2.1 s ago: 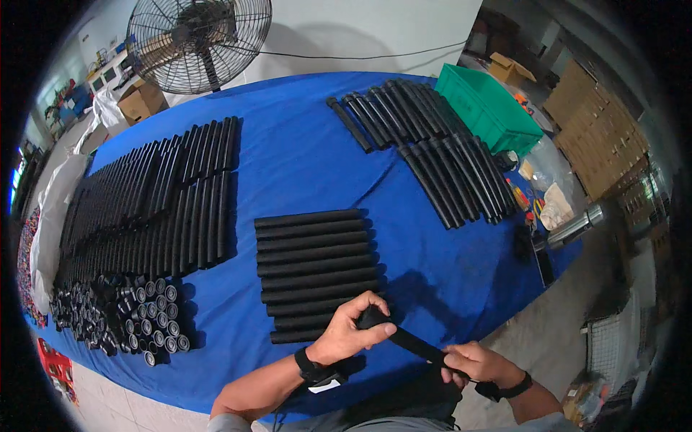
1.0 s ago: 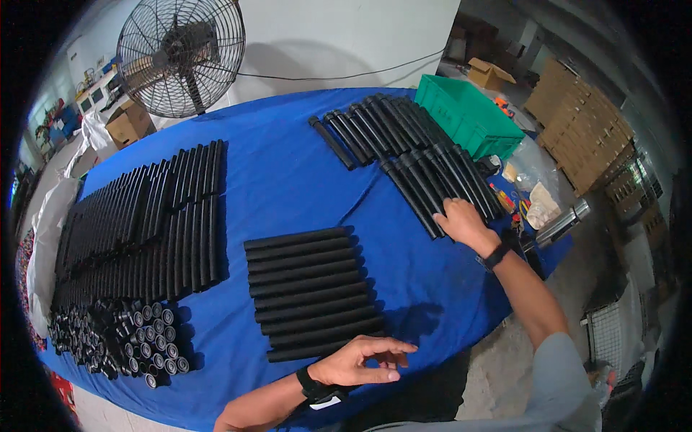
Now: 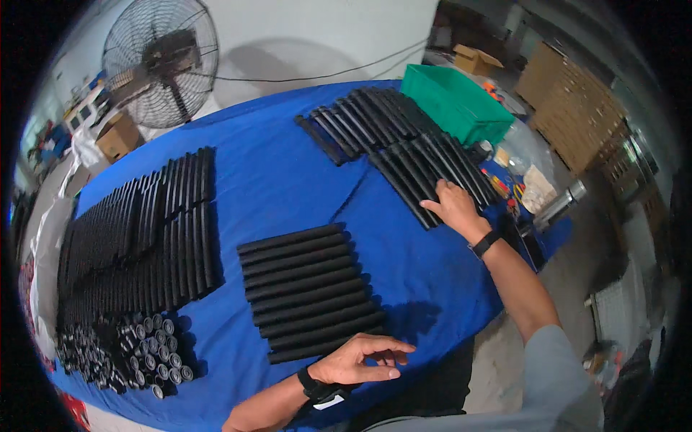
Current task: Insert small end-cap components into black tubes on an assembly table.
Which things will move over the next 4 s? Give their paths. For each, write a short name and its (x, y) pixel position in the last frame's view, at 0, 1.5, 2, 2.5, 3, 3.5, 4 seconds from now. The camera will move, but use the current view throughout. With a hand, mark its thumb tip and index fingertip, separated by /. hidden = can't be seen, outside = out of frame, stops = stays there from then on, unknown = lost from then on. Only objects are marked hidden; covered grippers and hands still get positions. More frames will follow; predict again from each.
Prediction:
black end cap: hidden hidden hidden hidden (199, 370) (245, 385) (252, 388)
left hand: (397, 373)/(411, 349) (335, 409)/(338, 391) (194, 385)/(178, 364) (184, 387)/(181, 374) (197, 376)/(195, 361) (240, 366)/(235, 354) (244, 372)/(240, 359)
right hand: (424, 203)/(442, 190) (525, 238)/(526, 226) (521, 242)/(532, 232) (435, 333)/(439, 316) (427, 330)/(431, 318) (404, 347)/(408, 330) (383, 360)/(385, 336)

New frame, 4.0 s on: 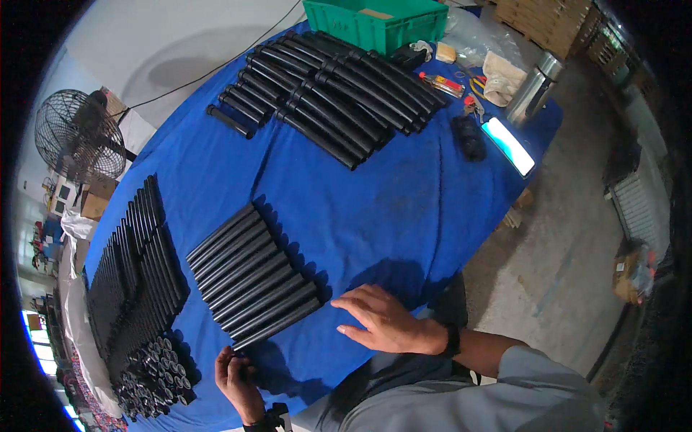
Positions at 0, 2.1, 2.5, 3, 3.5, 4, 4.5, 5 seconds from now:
black tube: (278, 326) (313, 298) (334, 284) (330, 299) (324, 297) (322, 305) (314, 303) (360, 245)
black end cap: (244, 373) (223, 364) (298, 309) (300, 321) (296, 320) (293, 325) (292, 322) (313, 317)
left hand: (233, 359)/(228, 348) (241, 354)/(228, 334) (298, 291)/(304, 255) (305, 309)/(315, 283) (299, 308)/(309, 282) (299, 315)/(306, 291) (296, 311)/(304, 286) (312, 294)/(327, 277)
right hand: (344, 328)/(337, 303) (332, 309)/(326, 286) (357, 292)/(363, 271) (373, 299)/(367, 270) (366, 298)/(360, 268) (373, 296)/(364, 266) (361, 304)/(352, 277) (403, 220)/(388, 215)

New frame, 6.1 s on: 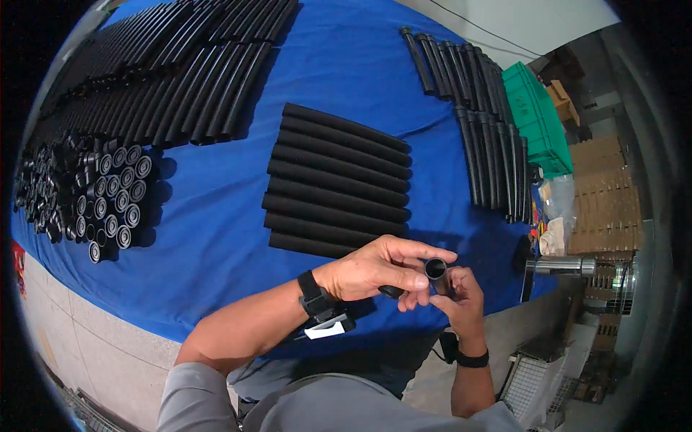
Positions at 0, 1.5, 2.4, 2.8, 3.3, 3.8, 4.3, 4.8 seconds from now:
black end cap: (391, 289) (389, 293) (391, 295) (391, 296) (424, 207) (421, 227) stops
left hand: (424, 281)/(450, 257) (422, 291)/(447, 272) (426, 292)/(451, 269) (427, 292)/(451, 268) (421, 188)/(439, 174) (416, 185)/(435, 211) (415, 186)/(441, 211) (418, 185)/(443, 216)
right hand: (434, 298)/(442, 277) (436, 312)/(438, 285) (438, 299)/(445, 276) (434, 298)/(440, 277) (439, 306)/(443, 293) (434, 313)/(433, 302) (436, 306)/(433, 300) (440, 307)/(435, 291)

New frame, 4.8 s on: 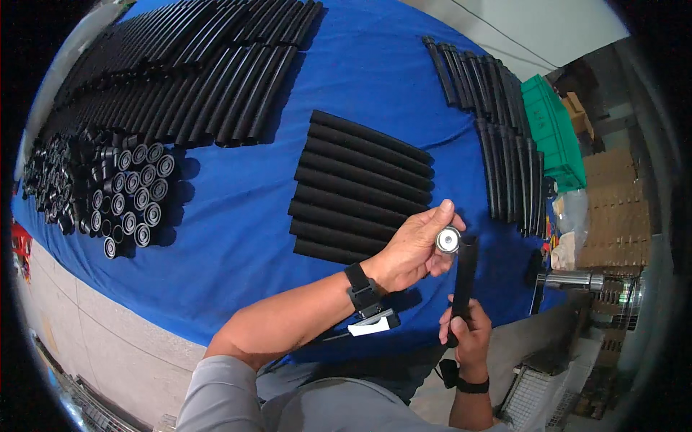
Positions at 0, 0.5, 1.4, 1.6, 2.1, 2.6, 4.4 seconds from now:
black tube: (463, 289) (438, 278) (416, 258) (418, 258) (413, 260) (411, 264) (514, 107)
black end cap: (449, 240) (432, 219) hidden hidden hidden hidden hidden
left hand: (443, 198)/(465, 229) (413, 169)/(460, 205) (398, 168)/(421, 202) (401, 169)/(426, 201) (400, 158)/(418, 185) (393, 156)/(407, 185) (450, 210)/(462, 201)
right hand: (455, 317)/(451, 301) (437, 314)/(427, 311) (415, 305)/(416, 289) (420, 304)/(427, 284) (412, 320)/(418, 280) (405, 316)/(427, 274) (500, 118)/(507, 132)

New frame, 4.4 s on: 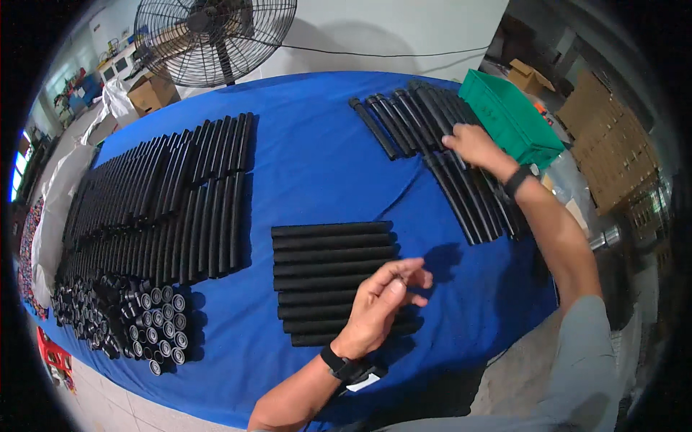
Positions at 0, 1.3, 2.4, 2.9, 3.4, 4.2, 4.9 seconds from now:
black tube: (449, 125) (430, 114) hidden hidden hidden hidden hidden
black tube: (342, 339) (342, 339) (342, 339) (342, 339) (356, 374) (357, 387) (435, 352)
black end cap: hidden hidden hidden (177, 356) (177, 356) (182, 355) (370, 335)
right hand: (439, 145)/(454, 152) (429, 129)/(432, 127) (422, 124)/(435, 122) (390, 363)/(391, 321) (377, 375)/(371, 347) (376, 373)/(371, 359) (436, 345)/(442, 323)

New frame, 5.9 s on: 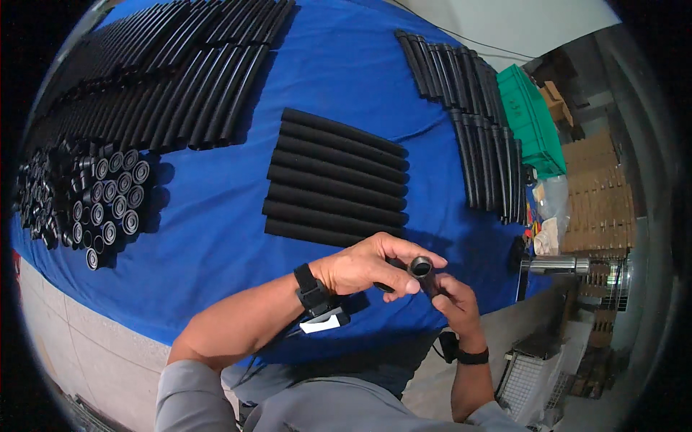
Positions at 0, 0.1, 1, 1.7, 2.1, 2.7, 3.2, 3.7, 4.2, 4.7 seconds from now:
black end cap: (389, 275) (389, 276) (397, 271) (393, 278) (393, 277) (393, 290) (388, 291) (389, 287) (390, 286) (390, 280)
left hand: (417, 290)/(442, 266) (417, 288)/(440, 264) (418, 297)/(439, 271) (418, 296)/(440, 268) (418, 294)/(440, 268) (413, 310)/(440, 286) (414, 309)/(442, 286) (417, 303)/(444, 282) (418, 301)/(444, 280) (413, 293)/(435, 273)
right hand: (430, 302)/(433, 283) (422, 309)/(426, 287) (450, 291)/(436, 296) (426, 300)/(437, 281) (427, 302)/(434, 285) (424, 312)/(432, 292) (425, 316)/(431, 292) (432, 305)/(435, 290) (433, 310)/(434, 287) (425, 306)/(429, 284)

